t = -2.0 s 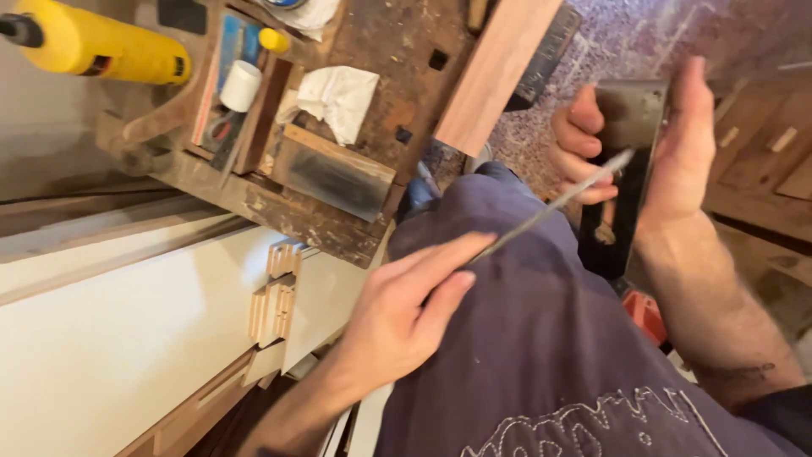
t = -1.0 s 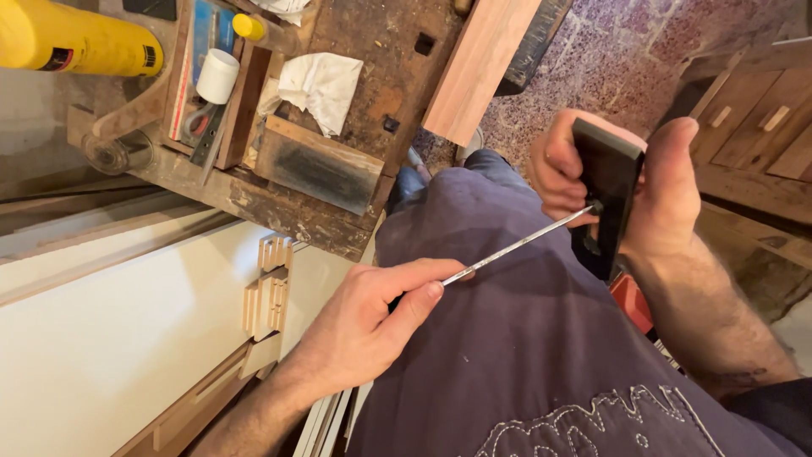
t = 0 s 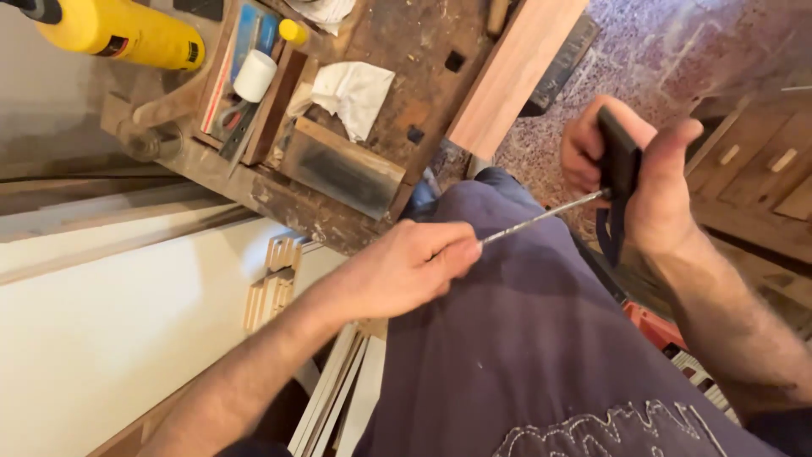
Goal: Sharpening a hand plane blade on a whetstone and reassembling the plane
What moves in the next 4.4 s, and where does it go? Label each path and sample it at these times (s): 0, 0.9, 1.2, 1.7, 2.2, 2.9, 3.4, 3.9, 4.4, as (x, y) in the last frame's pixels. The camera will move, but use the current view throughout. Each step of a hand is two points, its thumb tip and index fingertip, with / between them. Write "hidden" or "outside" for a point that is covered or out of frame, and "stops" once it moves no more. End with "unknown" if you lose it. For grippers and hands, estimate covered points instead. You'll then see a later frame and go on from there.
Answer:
steel plane blade with chipbreaker: (617, 178) (587, 141) (508, 152) (505, 159) (498, 168) (482, 147) (437, 58) (436, 57) (427, 60)
green-handled screwdriver: (501, 235) (420, 189) (412, 178) (413, 158) (405, 148) (473, 116) (422, 31) (412, 33) outside
left hand: (479, 247)/(444, 267) (434, 224)/(414, 236) (465, 222)/(458, 193) (478, 207)/(460, 188) (462, 192)/(457, 179) (500, 172)/(452, 135) (461, 76)/(426, 69) (426, 47)/(411, 47) outside
right hand: (686, 132)/(596, 162) (528, 126)/(570, 103) (438, 161)/(521, 95) (426, 166)/(500, 95) (448, 142)/(490, 99) (502, 118)/(499, 86) (680, 110)/(671, 158) (687, 86)/(667, 123) (613, 50)/(615, 55)

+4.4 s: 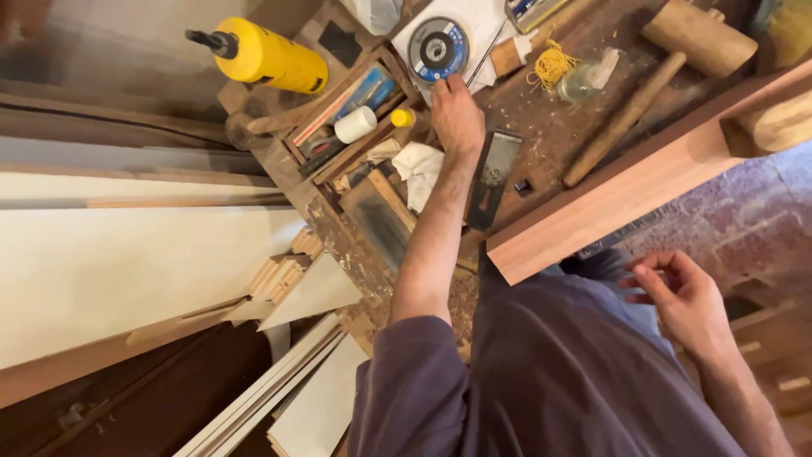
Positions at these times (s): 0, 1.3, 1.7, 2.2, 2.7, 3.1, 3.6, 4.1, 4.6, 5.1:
steel plane blade with chipbreaker: (492, 180) (622, 202) (635, 261) (628, 270) (659, 359) (632, 379) (543, 345) (503, 330) (477, 334) (491, 305)
green-handled screwdriver: (477, 70) (480, 100) stops
small tin can: (245, 129) (245, 129) (239, 158) (230, 203) (618, 357) (527, 322) (477, 343) (435, 353) (398, 351) (197, 185)
left hand: (463, 109)/(458, 85) (502, 213)/(490, 186) (269, 154)/(206, 141) (247, 150)/(235, 170) (631, 421)/(596, 329) (591, 386)/(516, 337) (500, 448)/(459, 343) (427, 399)/(395, 330) (365, 410)/(338, 323) (169, 207)/(173, 188)
right hand: (639, 271)/(641, 274) (611, 238)/(589, 236) (649, 299)/(589, 261) (638, 310)/(580, 277) (638, 410)/(621, 413) outside/(613, 450) (506, 424)/(501, 425) (434, 400)/(436, 387) (404, 388)/(407, 369) (440, 355)/(444, 357)

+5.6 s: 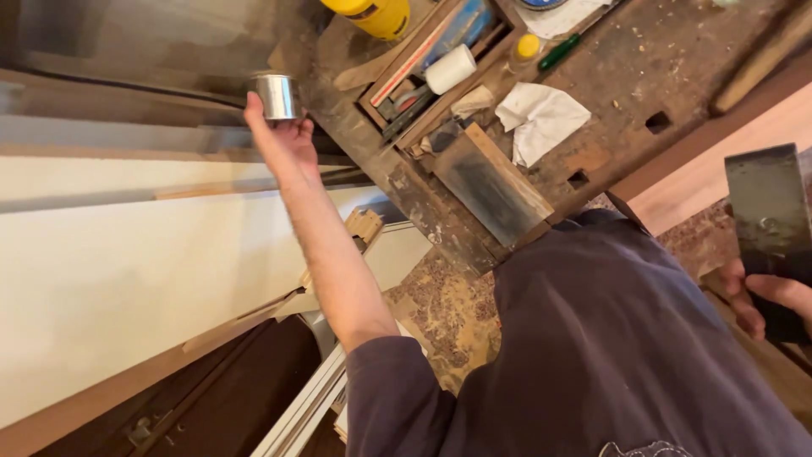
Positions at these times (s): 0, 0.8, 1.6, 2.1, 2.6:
steel plane blade with chipbreaker: (774, 239) (668, 116) (628, 60) (629, 78) (629, 78)
small tin can: (277, 98) (317, 102) stops
whetstone in wooden base: (492, 185) (492, 185) (478, 178) (487, 365) (465, 410)
left hand: (256, 98)/(279, 90) (343, 128)/(292, 129) (542, 198)/(458, 208) (510, 380)/(466, 403) (478, 440)/(434, 446)
right hand: (752, 278)/(731, 288) (675, 150)/(723, 106) (633, 101)/(682, 56) (655, 59)/(681, 90) (739, 109)/(746, 94)

